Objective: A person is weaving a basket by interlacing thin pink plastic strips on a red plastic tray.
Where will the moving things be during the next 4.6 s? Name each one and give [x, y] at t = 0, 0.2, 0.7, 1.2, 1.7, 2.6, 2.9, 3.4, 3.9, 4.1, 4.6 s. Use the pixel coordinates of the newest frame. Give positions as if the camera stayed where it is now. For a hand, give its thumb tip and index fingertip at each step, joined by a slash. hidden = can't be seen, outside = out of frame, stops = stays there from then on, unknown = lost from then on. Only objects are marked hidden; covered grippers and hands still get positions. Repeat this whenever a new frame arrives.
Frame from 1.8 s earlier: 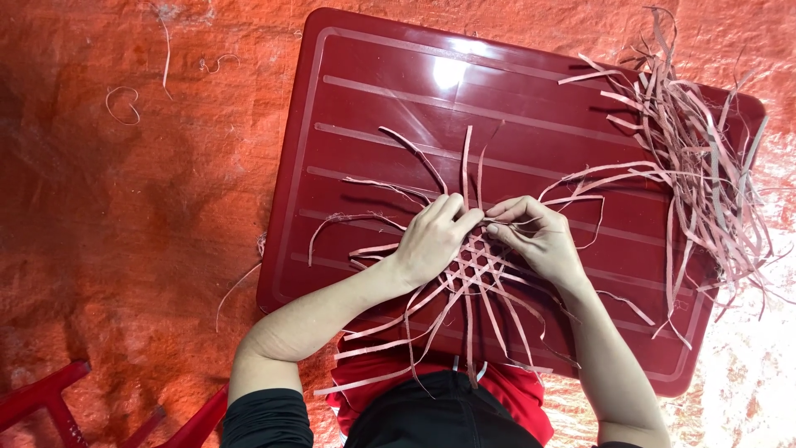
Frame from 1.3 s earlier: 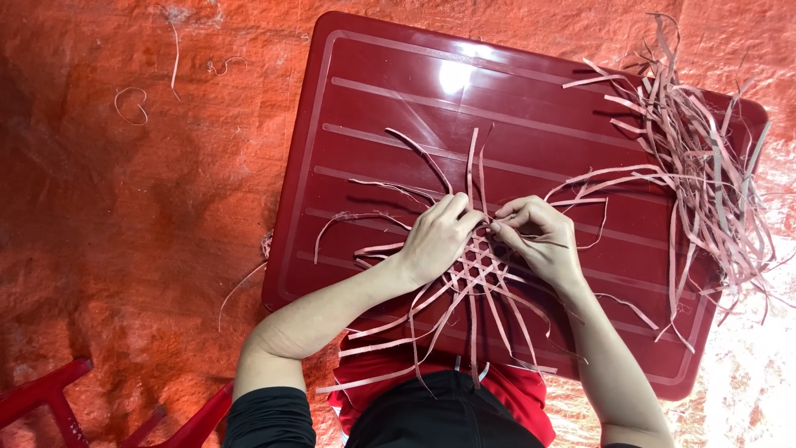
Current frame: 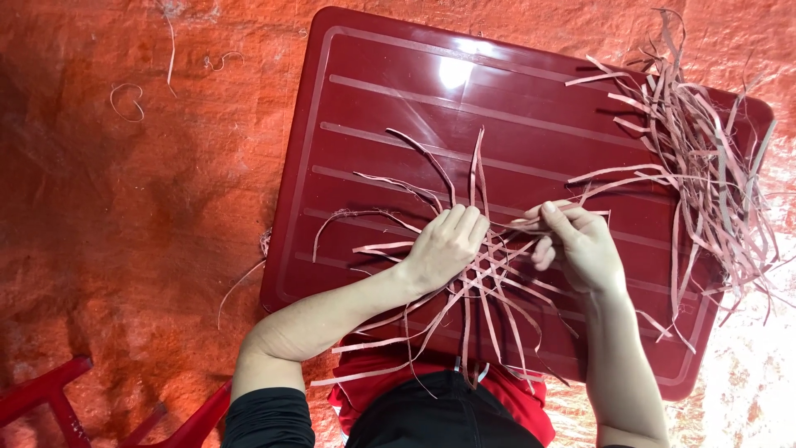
right hand: [545, 203]/[528, 214] [542, 206]/[526, 220] [513, 221]/[500, 202] [509, 231]/[515, 227] [511, 236]/[516, 230] [515, 242]/[522, 241] [515, 244]/[520, 244] [510, 244]/[518, 245] [508, 247]/[517, 246] [507, 249]/[516, 247] [487, 242]/[487, 232]

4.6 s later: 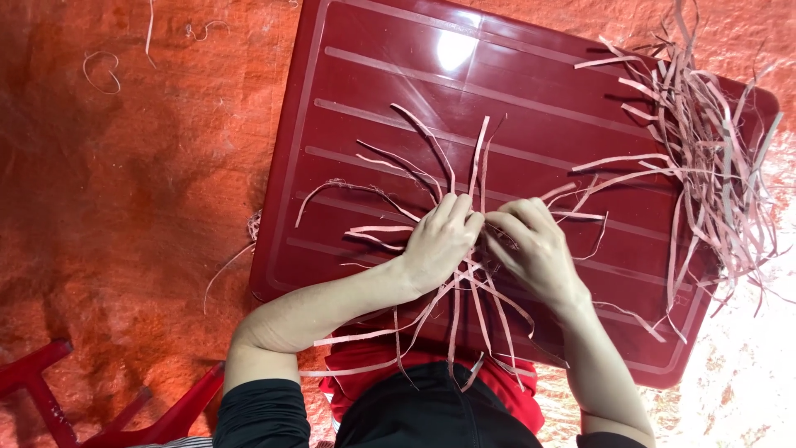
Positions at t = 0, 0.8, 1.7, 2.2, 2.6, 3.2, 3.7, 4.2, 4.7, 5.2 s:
left hand: [468, 219]/[468, 229] [452, 201]/[471, 185] [462, 215]/[476, 187] [459, 217]/[469, 218] [464, 214]/[471, 219] [471, 218]/[466, 227] [475, 219]/[476, 221] [474, 221]/[476, 224] [475, 218]/[473, 210] [459, 225]/[466, 222]
right hand: [484, 232]/[484, 221] [480, 226]/[476, 220] [487, 221]/[480, 223] [486, 225]/[479, 223] [502, 222]/[505, 224] [510, 218]/[504, 209] [503, 209]/[493, 190] [491, 219]/[480, 201] [480, 232]/[479, 208] [494, 236]/[490, 220]

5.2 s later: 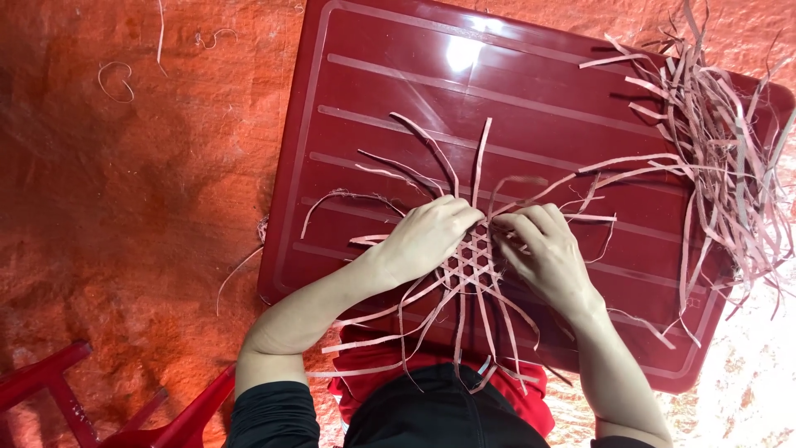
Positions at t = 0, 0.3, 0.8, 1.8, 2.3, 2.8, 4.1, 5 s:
left hand: [464, 227]/[471, 224] [465, 228]/[470, 227] [476, 234]/[491, 225] [458, 228]/[461, 228] [452, 215]/[467, 211] [444, 215]/[445, 213] [434, 236]/[450, 228] [428, 237]/[453, 226]
right hand: [500, 239]/[496, 223] [500, 233]/[496, 224] [502, 233]/[499, 231] [496, 233]/[496, 224] [496, 229]/[499, 224] [498, 224]/[510, 223] [502, 219]/[514, 217] [502, 219]/[513, 216]

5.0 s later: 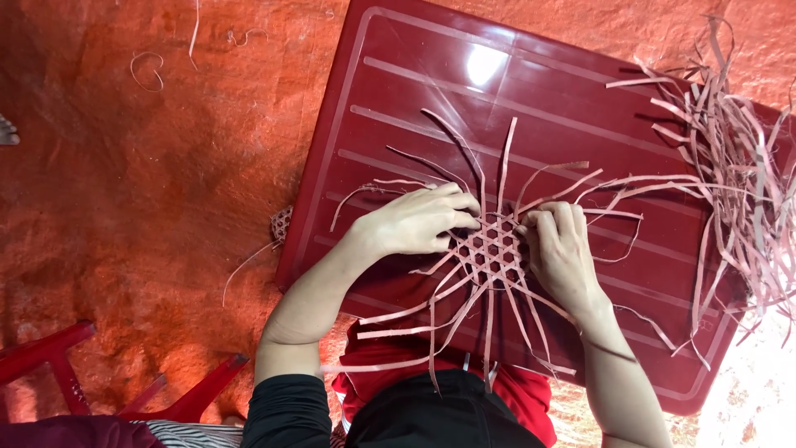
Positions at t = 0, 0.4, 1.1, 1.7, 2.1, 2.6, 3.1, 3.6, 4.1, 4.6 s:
left hand: [445, 239]/[471, 231] [449, 241]/[471, 236] [456, 227]/[447, 223] [455, 232]/[452, 229] [453, 236]/[456, 228] [464, 262]/[487, 230] [434, 221]/[464, 215] [457, 233]/[471, 231] [463, 238]/[468, 235] [461, 240]/[461, 237]

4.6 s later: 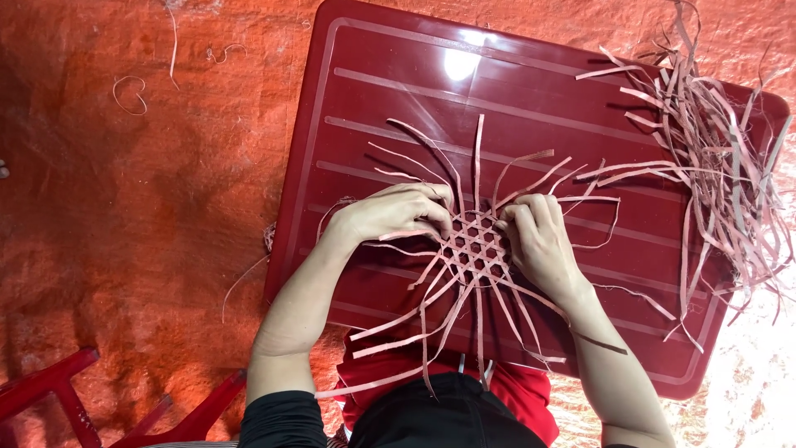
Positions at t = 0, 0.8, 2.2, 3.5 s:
pink woven basket base: [474, 248] [473, 250] [449, 241] [475, 247]
left hand: [441, 243]/[442, 241] [414, 218]/[437, 207] [453, 205]/[443, 199] [440, 224]/[472, 196]
right hand: [500, 220]/[507, 219] [499, 224]/[507, 221] [485, 268]/[482, 248] [617, 413]/[591, 411]

